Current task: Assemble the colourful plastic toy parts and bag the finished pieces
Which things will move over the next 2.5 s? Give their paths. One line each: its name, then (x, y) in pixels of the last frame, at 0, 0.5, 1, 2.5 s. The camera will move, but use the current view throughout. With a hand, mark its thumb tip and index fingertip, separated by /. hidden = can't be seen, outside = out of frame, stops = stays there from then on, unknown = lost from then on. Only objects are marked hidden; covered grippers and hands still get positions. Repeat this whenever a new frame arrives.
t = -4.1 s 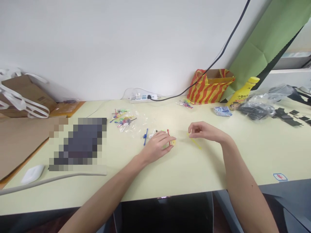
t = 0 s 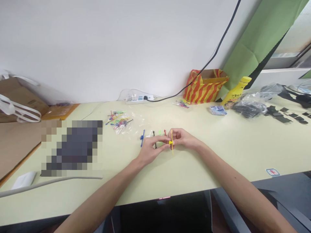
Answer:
yellow plastic stick: (172, 141) (171, 141) (166, 140) (181, 139)
small yellow plastic connector: (171, 143) (170, 142) (165, 136) (180, 136)
left hand: (170, 146)/(171, 142) (169, 145)/(170, 141) (164, 138)/(164, 133) (144, 129)/(140, 119)
right hand: (172, 145)/(171, 140) (170, 144)/(168, 139) (168, 137)/(164, 132) (176, 126)/(176, 126)

